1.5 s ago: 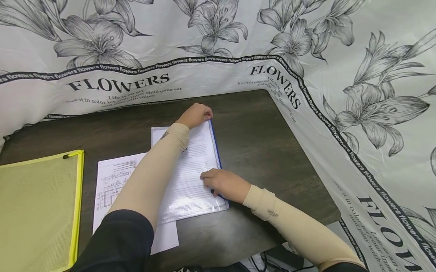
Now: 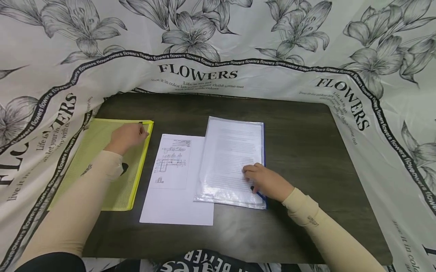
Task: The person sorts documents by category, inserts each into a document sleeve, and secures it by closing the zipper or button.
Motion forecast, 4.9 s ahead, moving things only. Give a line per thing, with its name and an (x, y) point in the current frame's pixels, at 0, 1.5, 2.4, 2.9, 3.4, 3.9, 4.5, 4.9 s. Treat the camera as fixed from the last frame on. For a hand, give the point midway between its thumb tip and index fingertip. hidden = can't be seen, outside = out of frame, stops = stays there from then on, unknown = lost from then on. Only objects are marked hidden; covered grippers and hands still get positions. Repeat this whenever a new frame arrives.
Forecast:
left hand: (142, 135) (125, 143) (123, 152) stops
right hand: (249, 184) (246, 187) (249, 187) (251, 184) (222, 166) (190, 163) (195, 159) (198, 159)

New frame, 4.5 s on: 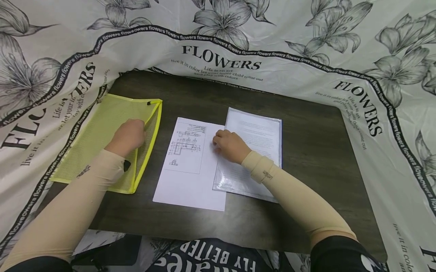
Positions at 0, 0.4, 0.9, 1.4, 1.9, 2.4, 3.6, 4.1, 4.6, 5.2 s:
clear document sleeve with blue zipper: (249, 153) (251, 153) (265, 156) (271, 156) stops
white sheet with technical drawing: (194, 162) (194, 162) (194, 162) (197, 162) (198, 160) (201, 158) (200, 152) (200, 151) (196, 147) (188, 149)
right hand: (213, 147) (215, 148) (227, 149) (223, 144) (225, 142) (228, 136) (231, 137) (230, 134) (227, 131) (217, 131)

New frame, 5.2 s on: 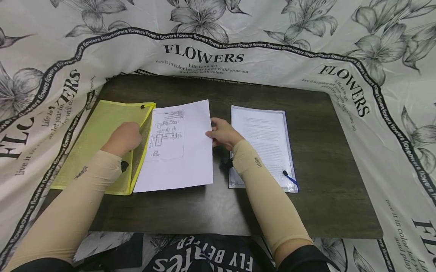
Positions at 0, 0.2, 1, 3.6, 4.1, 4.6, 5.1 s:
white sheet with technical drawing: (177, 147) (175, 145) (166, 146) (149, 151) (146, 151) (145, 152) (141, 153)
yellow mesh zipper pouch: (108, 146) (108, 146) (109, 149) hidden (115, 151) (118, 151) (122, 151)
right hand: (204, 126) (201, 125) (191, 126) (168, 130) (161, 132) stops

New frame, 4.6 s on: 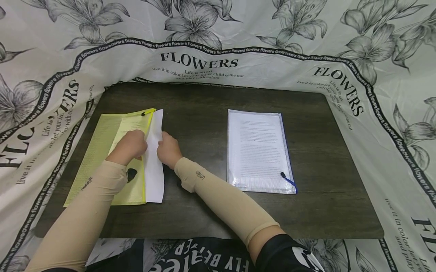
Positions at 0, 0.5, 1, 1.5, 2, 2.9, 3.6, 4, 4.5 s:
white sheet with technical drawing: (143, 157) (139, 158) (130, 158) (133, 159) hidden hidden hidden hidden hidden
yellow mesh zipper pouch: (117, 157) (120, 156) (128, 157) (131, 158) (131, 158) (132, 160) stops
right hand: (158, 136) (157, 136) (154, 139) (151, 142) (152, 145) (159, 142) (164, 114) (170, 114) (170, 126)

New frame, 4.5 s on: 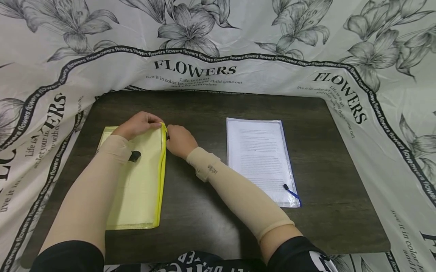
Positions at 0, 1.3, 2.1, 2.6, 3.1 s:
right hand: (166, 139) (168, 187) (167, 234) (151, 220) (145, 214)

